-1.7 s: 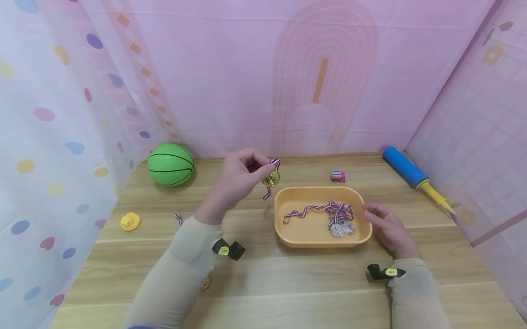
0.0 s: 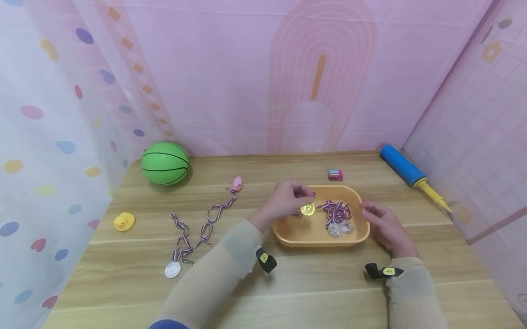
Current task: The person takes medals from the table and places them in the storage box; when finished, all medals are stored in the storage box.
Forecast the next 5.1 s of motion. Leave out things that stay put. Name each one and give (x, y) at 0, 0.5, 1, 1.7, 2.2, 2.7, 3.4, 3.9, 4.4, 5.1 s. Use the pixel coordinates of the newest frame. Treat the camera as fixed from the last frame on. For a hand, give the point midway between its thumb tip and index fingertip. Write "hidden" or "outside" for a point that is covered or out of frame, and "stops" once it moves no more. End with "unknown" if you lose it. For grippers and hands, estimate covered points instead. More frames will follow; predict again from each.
gold medal with striped ribbon: (308, 209) (318, 220) (319, 232) stops
bronze medal with striped ribbon: hidden hidden hidden hidden hidden hidden (197, 284) (197, 286) (211, 274) (222, 256)
left hand: (299, 198) (306, 211) (307, 223) (309, 224) (310, 225) (304, 212) (204, 237) (191, 270) (208, 259) (207, 249)

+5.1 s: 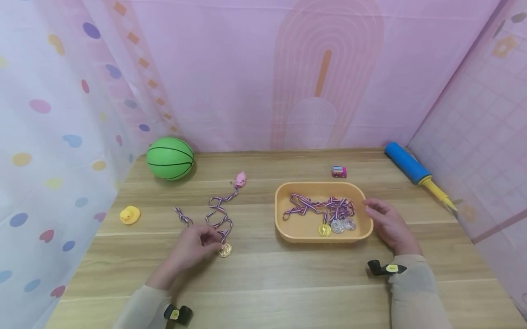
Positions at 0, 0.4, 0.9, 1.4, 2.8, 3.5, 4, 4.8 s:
bronze medal with striped ribbon: (225, 249) (225, 249) (227, 250) (230, 255) (235, 248) (232, 234) (232, 205) (256, 153)
left hand: (211, 243) (215, 247) (218, 250) (220, 248) (225, 241) (222, 224) (221, 195) (243, 144)

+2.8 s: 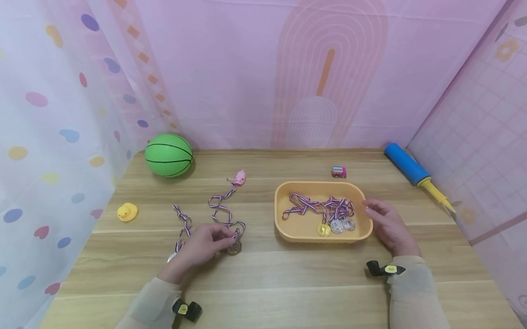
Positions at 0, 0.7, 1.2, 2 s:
bronze medal with striped ribbon: (234, 247) (232, 233) (233, 203) (259, 152)
left hand: (223, 240) (221, 222) (221, 193) (245, 142)

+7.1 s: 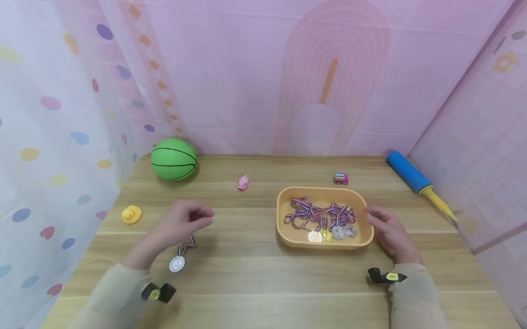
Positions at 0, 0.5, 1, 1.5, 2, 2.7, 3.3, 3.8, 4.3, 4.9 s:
silver medal with striped ribbon: (177, 264) (177, 264) (178, 264) (182, 261) (182, 259) (186, 260) (189, 260) (193, 258) (200, 253) (215, 241)
left hand: (203, 218) (163, 248) (172, 258) (175, 261) (176, 255) (181, 258) (184, 251) (187, 249) (194, 244) (208, 234)

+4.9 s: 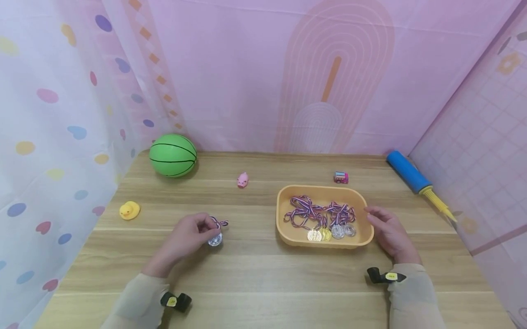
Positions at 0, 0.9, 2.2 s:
silver medal with striped ribbon: (214, 239) (250, 216) (302, 201)
left hand: (207, 231) (240, 208) (291, 194)

